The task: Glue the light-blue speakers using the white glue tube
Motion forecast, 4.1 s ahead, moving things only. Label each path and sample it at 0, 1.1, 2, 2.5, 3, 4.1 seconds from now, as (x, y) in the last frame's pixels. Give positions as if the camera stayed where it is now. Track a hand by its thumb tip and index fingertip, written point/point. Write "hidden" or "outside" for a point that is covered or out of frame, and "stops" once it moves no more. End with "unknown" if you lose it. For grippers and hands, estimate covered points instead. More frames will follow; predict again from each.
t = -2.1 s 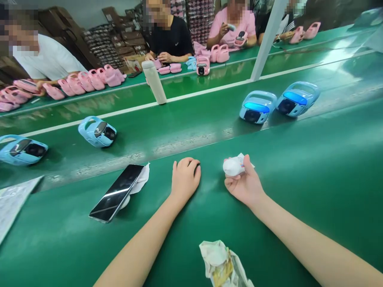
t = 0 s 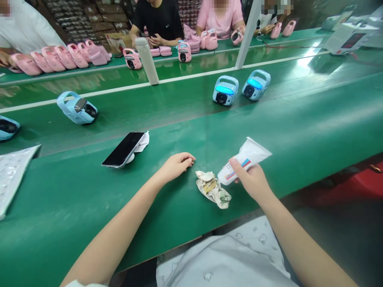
white glue tube: (244, 160) (239, 176) (235, 169) (231, 160) (274, 152) (249, 138)
crumpled stained tissue: (212, 189) (205, 170) (199, 171) (204, 176) (210, 181) (227, 181)
left hand: (193, 161)/(196, 163) (206, 162)/(206, 160) (203, 164)/(201, 165) (203, 170)/(198, 167) (207, 170)/(203, 172) (221, 169)/(219, 172)
right hand: (230, 162)/(229, 166) (224, 171)/(226, 157) (218, 166)/(222, 158) (216, 159)/(214, 156) (249, 152)/(252, 147) (252, 137)/(247, 134)

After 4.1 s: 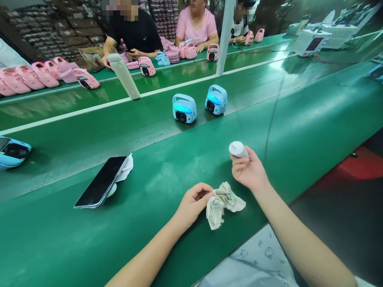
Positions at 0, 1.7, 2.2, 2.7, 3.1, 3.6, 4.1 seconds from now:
white glue tube: (239, 151) (212, 128) (209, 128) (213, 133) (212, 131) (220, 129) (217, 130)
crumpled stained tissue: (223, 203) hidden hidden hidden hidden hidden (217, 167)
light-blue speaker: (184, 109) (184, 109) (184, 109) (184, 109) (161, 111) (187, 146) (187, 146)
right hand: (242, 149)/(237, 147) (212, 124)/(212, 126) (209, 122)/(209, 131) (212, 128)/(212, 133) (213, 126)/(212, 131) (223, 123)/(217, 125) (220, 124)/(216, 126)

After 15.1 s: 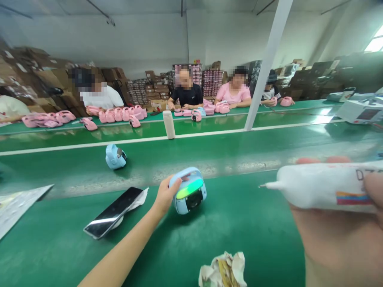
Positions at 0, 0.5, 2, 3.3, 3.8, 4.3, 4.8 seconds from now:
white glue tube: (332, 187) (295, 223) (292, 193) outside outside outside outside
crumpled stained tissue: (223, 271) (223, 271) (262, 215) outside outside outside outside
light-blue speaker: (189, 191) (189, 203) stops
left hand: (183, 181)/(187, 185) (174, 225)/(175, 207) (240, 197)/(255, 203) outside outside outside (164, 284)/(170, 282)
right hand: (363, 179)/(330, 167) (280, 219)/(273, 214) (305, 191)/(293, 186) outside outside outside (280, 279)/(276, 263)

